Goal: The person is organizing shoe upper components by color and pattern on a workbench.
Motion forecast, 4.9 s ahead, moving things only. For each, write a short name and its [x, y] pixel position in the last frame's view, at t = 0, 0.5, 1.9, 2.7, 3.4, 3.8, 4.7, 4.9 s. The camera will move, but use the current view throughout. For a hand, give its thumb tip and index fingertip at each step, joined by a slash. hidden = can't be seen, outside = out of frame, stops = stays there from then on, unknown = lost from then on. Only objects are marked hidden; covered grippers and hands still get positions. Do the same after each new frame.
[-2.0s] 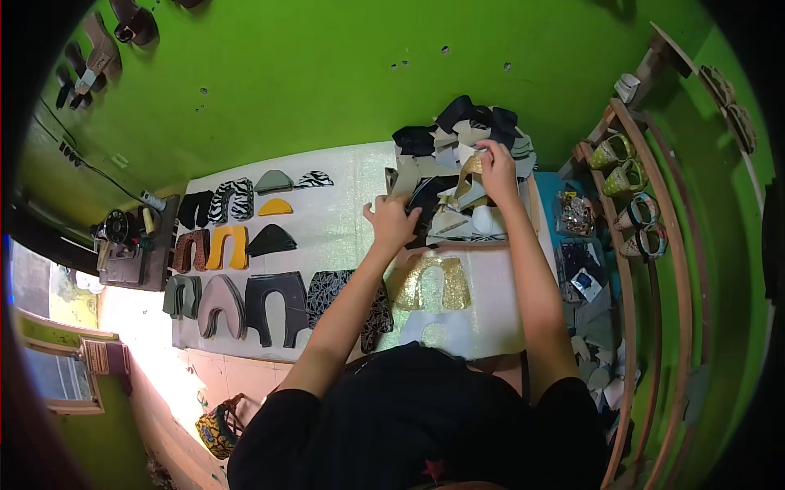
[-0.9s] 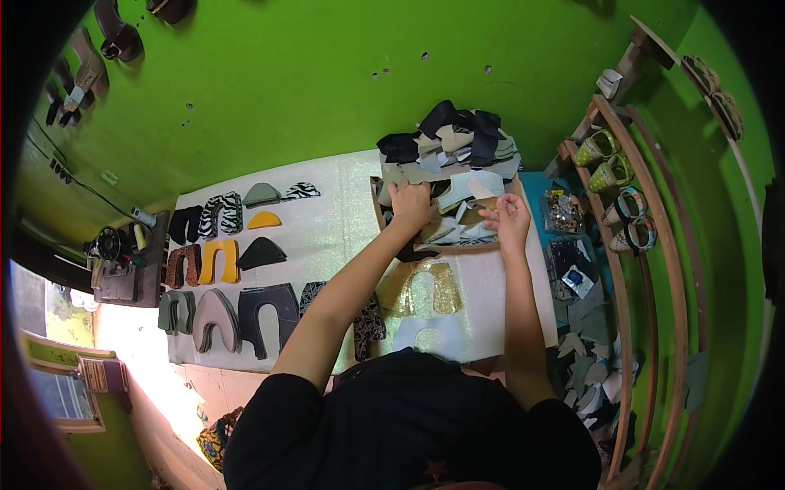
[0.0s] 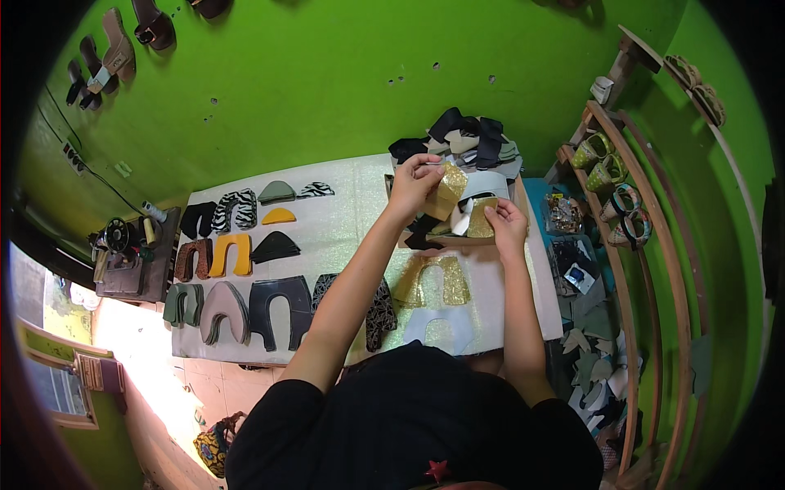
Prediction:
gold glitter U-shaped upper: [451, 194] [417, 204] [344, 241] [340, 252] [352, 251] [349, 247] [335, 256] [346, 254]
left hand: [441, 170]/[439, 162] [399, 201]/[395, 184] [318, 235]/[342, 221] [312, 257]/[328, 237] [324, 261]/[321, 245] [342, 259]/[333, 232] [329, 271]/[353, 269] [332, 261]/[346, 257]
right hand: [486, 210]/[491, 199] [475, 208]/[479, 193] [362, 261]/[372, 255] [360, 246]/[364, 244] [370, 238]/[376, 236] [348, 241]/[361, 232] [327, 253]/[339, 252] [347, 243]/[359, 246]

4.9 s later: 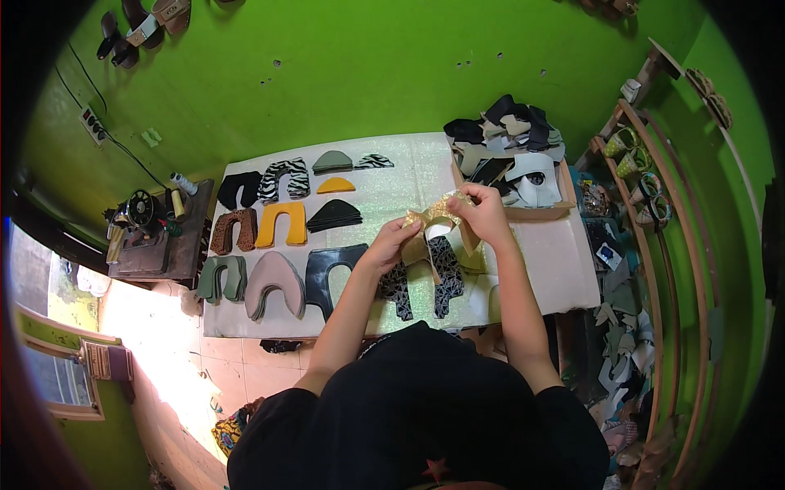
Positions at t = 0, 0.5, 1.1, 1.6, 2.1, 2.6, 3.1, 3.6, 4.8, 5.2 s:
gold glitter U-shaped upper: [435, 214] [440, 211] [442, 212] [441, 214] [464, 235] [487, 249] [491, 235] [490, 238] [501, 232] [501, 232]
leopard-print upper with brown backing: hidden hidden hidden hidden hidden hidden hidden hidden [525, 168] [544, 177]
left hand: [417, 222]/[427, 220] [415, 220]/[420, 220] [417, 219]/[419, 217] [420, 218]/[416, 210] [441, 222]/[441, 232] [472, 247]/[476, 245] [471, 242]/[467, 227] [468, 242]/[467, 239] [475, 187]/[475, 181] [480, 196]/[479, 189]
right hand: [445, 202]/[452, 206] [463, 206]/[465, 208] [461, 212]/[462, 207] [461, 210]/[462, 206] [472, 233]/[472, 232] [501, 255]/[496, 247] [506, 241]/[512, 239] [505, 244]/[516, 237] [520, 174]/[517, 174] [552, 179]/[558, 176]

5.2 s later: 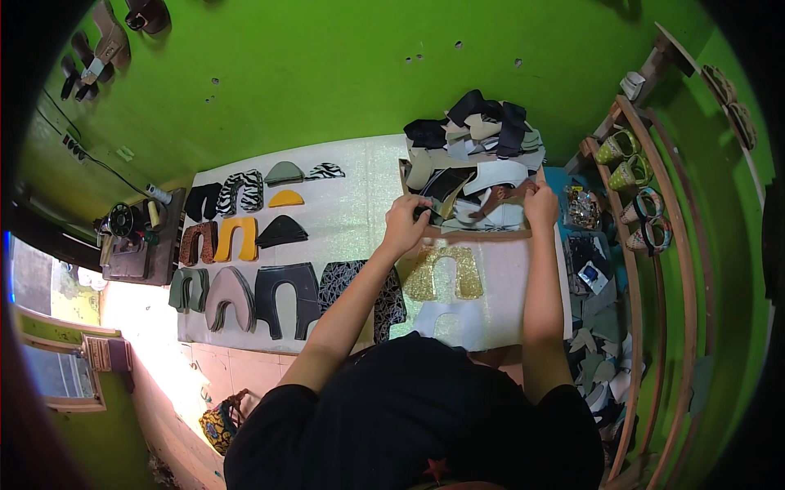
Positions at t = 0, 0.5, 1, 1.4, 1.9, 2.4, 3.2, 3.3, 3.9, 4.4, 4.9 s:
gold glitter U-shaped upper: hidden [447, 210] [476, 169] [501, 147] [459, 163] [458, 206] [408, 287] [408, 287] [414, 285] [436, 258] [446, 252]
leopard-print upper with brown backing: [503, 195] [510, 212] stops
left hand: [427, 213]/[428, 205] [441, 230]/[439, 222] [442, 230]/[442, 221] [445, 233]/[441, 222] [440, 200]/[430, 183] [417, 231]/[409, 227] [403, 282]/[409, 280] [402, 282]/[408, 277] [396, 288]/[400, 271] [413, 280]/[423, 279] [422, 269]/[421, 265]
right hand: [523, 190]/[531, 186] [451, 201]/[460, 205] [472, 180]/[477, 185] [501, 150]/[502, 151] [465, 165]/[461, 169] [483, 199]/[491, 189] [424, 283]/[421, 250] [423, 290]/[415, 261] [419, 276]/[417, 268] [461, 257]/[459, 249] [465, 255]/[477, 253]

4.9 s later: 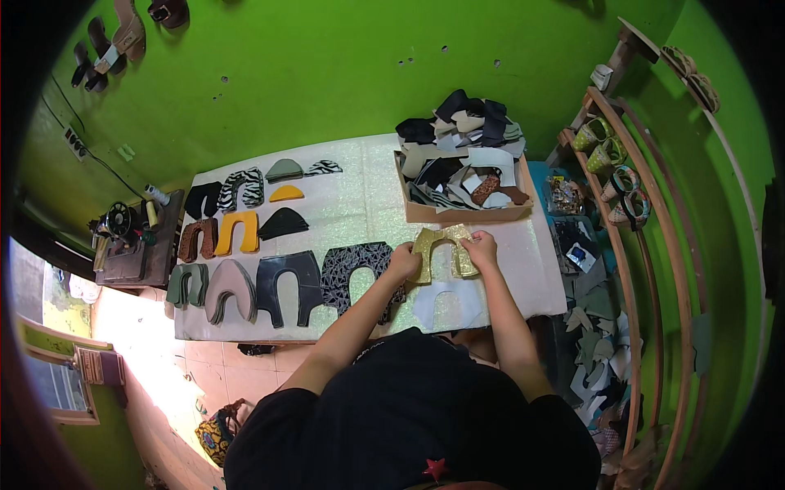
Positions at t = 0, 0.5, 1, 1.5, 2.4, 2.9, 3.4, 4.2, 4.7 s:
leopard-print upper with brown backing: [495, 191] [495, 191] [495, 191] [488, 191] [489, 152] [472, 179] [470, 181] stops
left hand: [421, 254]/[419, 252] [424, 254]/[415, 242] [432, 264]/[429, 249] [417, 192]/[407, 178] [445, 199]/[454, 186] [443, 190]/[445, 187] [445, 194]/[440, 191] [448, 190]/[440, 191] [453, 170]/[454, 178]
right hand: [460, 240]/[471, 239] [456, 245]/[471, 238] [469, 222]/[473, 220] [495, 198]/[500, 181] [492, 152]/[498, 156] [475, 186]/[481, 183] [476, 186]/[481, 185] [475, 186]/[481, 186] [482, 186]/[488, 185]

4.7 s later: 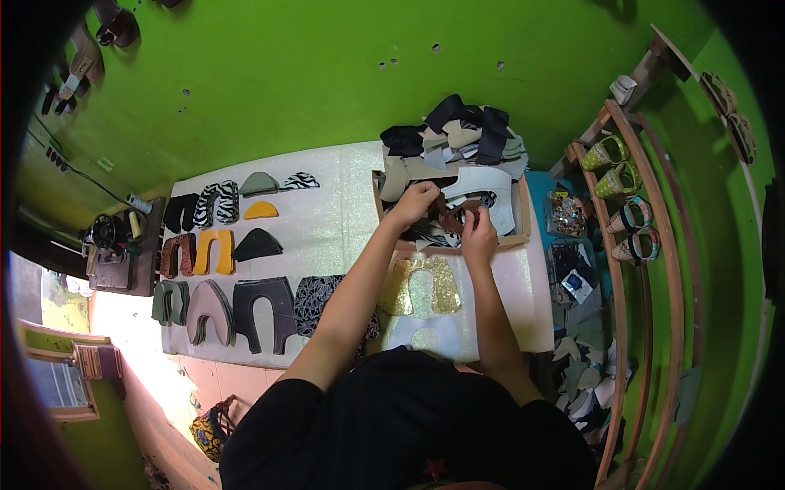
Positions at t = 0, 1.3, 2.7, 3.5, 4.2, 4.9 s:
leopard-print upper with brown backing: [456, 216] [464, 211] [496, 219] stops
left hand: [437, 191]/[438, 200] [422, 192]/[425, 182] [419, 243]/[416, 219] [416, 224]/[413, 219] [416, 206]/[411, 204] [411, 196]/[405, 193]
right hand: [469, 212]/[476, 209] [468, 213]/[471, 212] [438, 190]/[445, 184] [441, 189]/[445, 185] [451, 181]/[450, 177] [459, 186]/[460, 182]

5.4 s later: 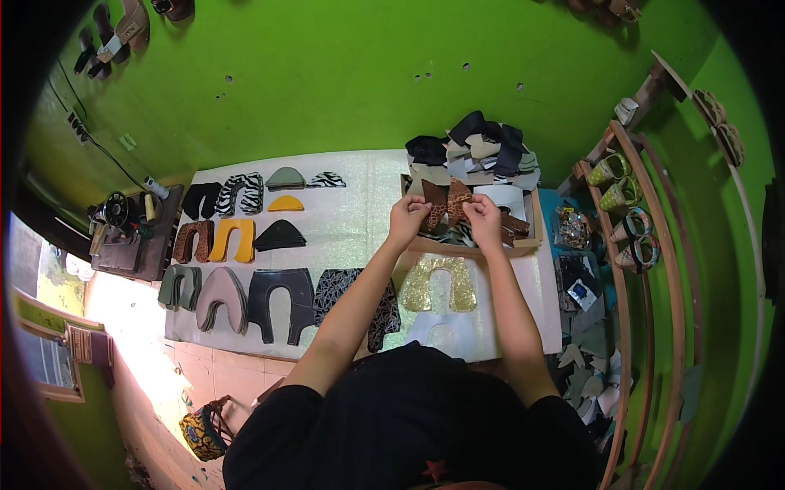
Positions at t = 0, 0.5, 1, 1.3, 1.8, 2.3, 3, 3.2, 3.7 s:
leopard-print half-moon piece: [446, 203] [417, 216] [395, 215] [380, 217] [339, 223] [318, 213] [328, 202] stops
left hand: [428, 204]/[426, 202] [414, 219]/[413, 212] [394, 222]/[396, 212] [380, 222]/[384, 215] [344, 218]/[353, 219] [323, 216]/[327, 214] [311, 208]/[311, 206] [314, 208]/[315, 203] [342, 233]/[330, 216]
right hand: [465, 203]/[465, 202] [433, 219]/[435, 217] [413, 218]/[415, 209] [400, 220]/[404, 210] [363, 224]/[367, 213] [343, 225]/[347, 225] [351, 207]/[354, 203] stops

